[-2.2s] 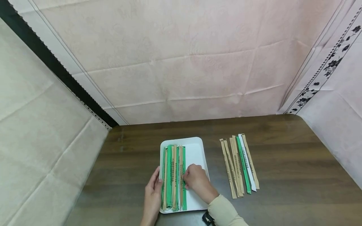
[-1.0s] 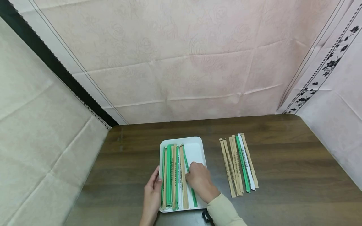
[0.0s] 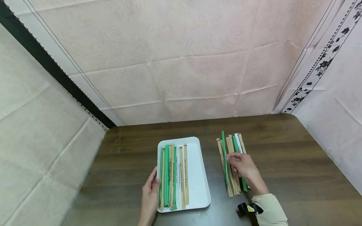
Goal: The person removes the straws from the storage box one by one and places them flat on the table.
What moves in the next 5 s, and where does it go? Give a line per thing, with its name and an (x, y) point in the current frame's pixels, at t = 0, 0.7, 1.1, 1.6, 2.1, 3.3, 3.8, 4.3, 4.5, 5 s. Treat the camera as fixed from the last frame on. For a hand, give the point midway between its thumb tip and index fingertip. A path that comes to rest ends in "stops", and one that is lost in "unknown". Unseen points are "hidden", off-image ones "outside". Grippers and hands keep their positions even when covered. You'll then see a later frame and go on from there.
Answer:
brown paper-wrapped straw: (187, 175) (187, 175) (187, 175) (187, 175) (185, 173) (197, 161) (224, 160) (235, 163) stops
right hand: (225, 158) (231, 161) (219, 159) (190, 173) (186, 175) (197, 161) (224, 160) (236, 162) (237, 162) (209, 160)

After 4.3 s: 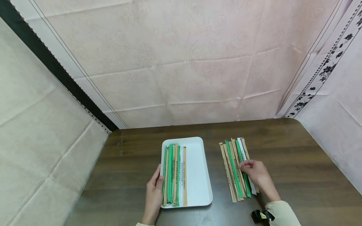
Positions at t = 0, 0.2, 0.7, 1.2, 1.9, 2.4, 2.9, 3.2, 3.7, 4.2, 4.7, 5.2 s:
brown paper-wrapped straw: (185, 176) (185, 176) (185, 176) (185, 176) (184, 175) (185, 175) (193, 170) (209, 165) (223, 169) stops
right hand: (239, 166) (240, 167) (212, 164) (187, 172) (183, 176) (184, 176) (192, 170) (210, 166) (224, 169) (225, 170) (216, 165) (184, 175)

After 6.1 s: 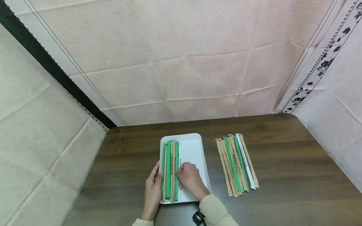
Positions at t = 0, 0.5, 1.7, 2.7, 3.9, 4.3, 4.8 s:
white paper-wrapped straw: (180, 171) (181, 170) (187, 169) (210, 161) (244, 161) stops
right hand: (177, 174) (177, 170) (185, 169) (209, 161) (244, 161) (226, 155) (188, 166)

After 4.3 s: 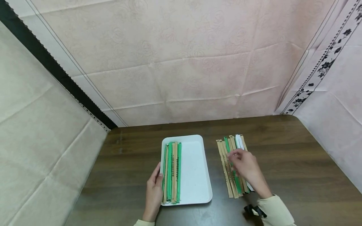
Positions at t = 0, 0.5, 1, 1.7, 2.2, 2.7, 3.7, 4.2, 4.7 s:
green wrapped straw: (179, 172) (179, 172) (179, 172) (184, 168) (203, 161) (234, 159) (240, 160) stops
right hand: (226, 156) (188, 167) (178, 172) (184, 169) (202, 161) (233, 158) (234, 157) (194, 168) (183, 176)

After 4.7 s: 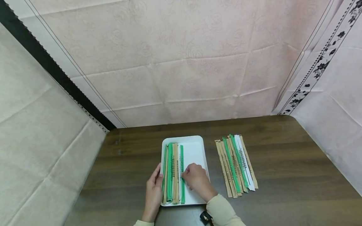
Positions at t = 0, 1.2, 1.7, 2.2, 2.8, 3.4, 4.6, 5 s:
green wrapped straw: (183, 174) (195, 167) (217, 163) (233, 165) stops
brown paper-wrapped straw: (176, 173) (176, 173) (176, 173) (176, 173) (176, 173) (176, 173) (182, 173) (200, 166)
right hand: (182, 176) (195, 169) (217, 164) (232, 166) (218, 161) (183, 175) (181, 178) (200, 171)

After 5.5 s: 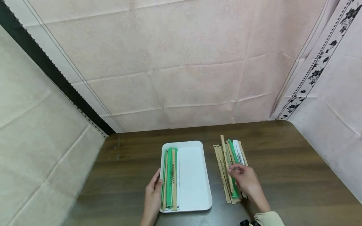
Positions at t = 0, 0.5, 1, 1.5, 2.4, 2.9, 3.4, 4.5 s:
brown paper-wrapped straw: (227, 166) (234, 171) stops
brown paper-wrapped straw: (174, 180) (174, 180) (174, 180) (174, 180) (174, 179) (176, 178) (186, 171) (233, 168)
right hand: (226, 170) (232, 172) (218, 167) (184, 179) (174, 187) (177, 186) (188, 181) (234, 173)

